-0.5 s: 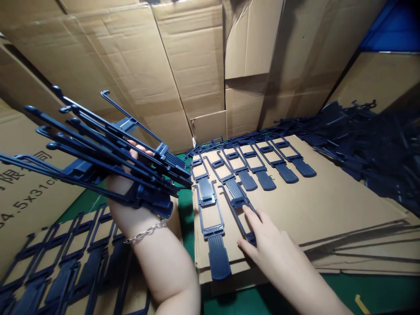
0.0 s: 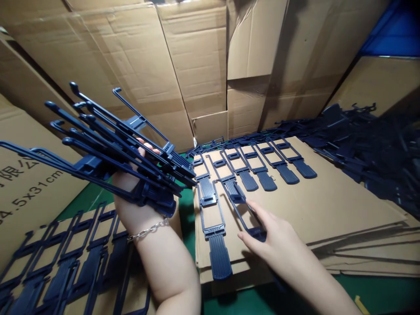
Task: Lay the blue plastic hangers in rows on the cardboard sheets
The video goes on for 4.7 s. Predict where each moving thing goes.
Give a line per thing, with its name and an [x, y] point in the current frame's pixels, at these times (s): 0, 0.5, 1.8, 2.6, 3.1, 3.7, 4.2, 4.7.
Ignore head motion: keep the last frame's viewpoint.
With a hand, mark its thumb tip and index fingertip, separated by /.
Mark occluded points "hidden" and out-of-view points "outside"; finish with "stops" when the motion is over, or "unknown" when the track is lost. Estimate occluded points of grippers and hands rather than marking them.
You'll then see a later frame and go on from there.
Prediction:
bunch of blue plastic hangers: hidden [123, 156] [130, 157] [145, 157] [133, 158] [130, 156] [121, 150] [109, 153]
blue plastic hanger: [249, 226] [251, 232] [234, 225] [236, 228] stops
blue plastic hanger: hidden hidden hidden [183, 144] [273, 180] [278, 225] [275, 225] [271, 223]
right hand: [244, 229]/[247, 201] [249, 243]/[250, 215] [215, 198]/[215, 181] [199, 169]/[198, 165] [292, 212]/[282, 187] [306, 260]/[283, 235] [301, 260]/[275, 231] [271, 237]/[265, 194]

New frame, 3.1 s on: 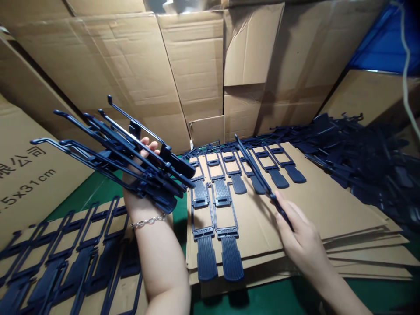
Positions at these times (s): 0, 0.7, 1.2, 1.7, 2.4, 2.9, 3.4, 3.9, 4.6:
bunch of blue plastic hangers: [128, 160] [125, 158] [116, 153] [104, 156] [134, 151] [136, 150] [138, 149] [154, 150] [171, 159]
blue plastic hanger: [264, 184] [269, 228] [265, 229] [261, 226] stops
blue plastic hanger: hidden hidden hidden hidden [239, 154] [295, 222] [286, 224] stops
left hand: [147, 150]/[146, 141] [138, 148]/[135, 141] [135, 141]/[133, 136] [149, 155]/[147, 141] [163, 147]/[170, 141] unknown
right hand: [280, 216]/[272, 192] [293, 263]/[272, 238] [288, 262]/[264, 234] [259, 239]/[255, 198] [253, 186]/[251, 161] [304, 247]/[304, 222] [294, 242]/[291, 220] [287, 216]/[289, 207] [260, 188]/[255, 173]

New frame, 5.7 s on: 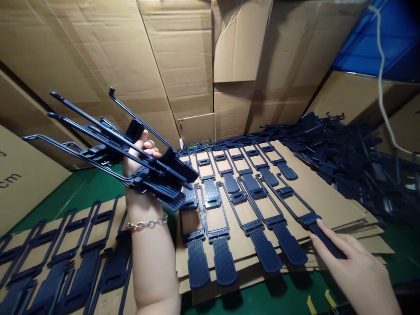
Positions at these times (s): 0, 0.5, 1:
left hand: [147, 134]/[146, 134] [151, 136]/[149, 135] [155, 140]/[161, 126]

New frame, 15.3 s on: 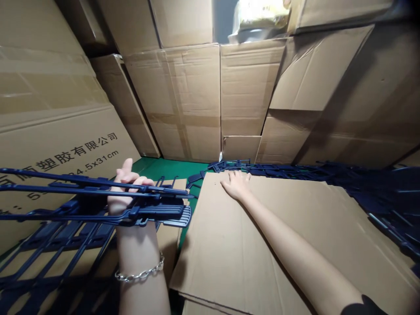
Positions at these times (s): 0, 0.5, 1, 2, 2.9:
bunch of blue plastic hangers: [112, 201] [107, 206] [90, 216] [95, 213] [104, 209]
small clump of blue plastic hangers: [205, 173] [201, 175] [204, 173] [207, 138] [226, 170]
left hand: [118, 173]/[122, 157] [111, 177]/[114, 161] [88, 189]/[92, 172] [103, 182]/[95, 175] [110, 182]/[108, 175]
right hand: [222, 181]/[228, 173] [202, 180]/[203, 176] [199, 176]/[200, 170] [211, 123]/[209, 118] [235, 175]/[236, 174]

